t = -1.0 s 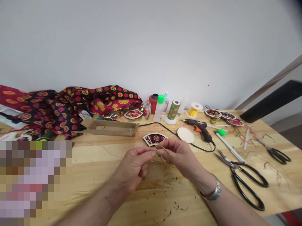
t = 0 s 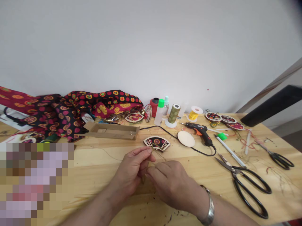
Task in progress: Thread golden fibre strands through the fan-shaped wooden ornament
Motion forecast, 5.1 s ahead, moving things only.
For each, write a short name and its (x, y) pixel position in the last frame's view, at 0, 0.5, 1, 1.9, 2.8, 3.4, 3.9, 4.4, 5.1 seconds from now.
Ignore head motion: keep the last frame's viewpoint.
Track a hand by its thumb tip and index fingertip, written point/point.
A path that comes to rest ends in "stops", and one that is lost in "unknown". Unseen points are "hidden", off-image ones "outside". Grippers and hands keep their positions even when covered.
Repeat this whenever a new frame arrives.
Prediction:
golden fibre strands: (151, 161) (155, 153) (160, 156) (158, 153) (160, 153) (161, 153) (161, 155) (164, 154) (159, 154)
left hand: (152, 150)/(152, 155) (154, 152)/(153, 154) (161, 158)/(162, 161) (158, 155)/(158, 155) (158, 154)/(159, 157) (160, 158)/(161, 160) (158, 166)/(161, 165) (150, 154)/(154, 144) (161, 159)/(164, 156)
right hand: (155, 176)/(152, 179) (158, 153)/(156, 148) (160, 150)/(160, 152) (157, 154)/(156, 159) (161, 151)/(162, 155) (163, 150)/(164, 154) (162, 148)/(167, 152) (166, 147)/(169, 151) (157, 154)/(162, 156)

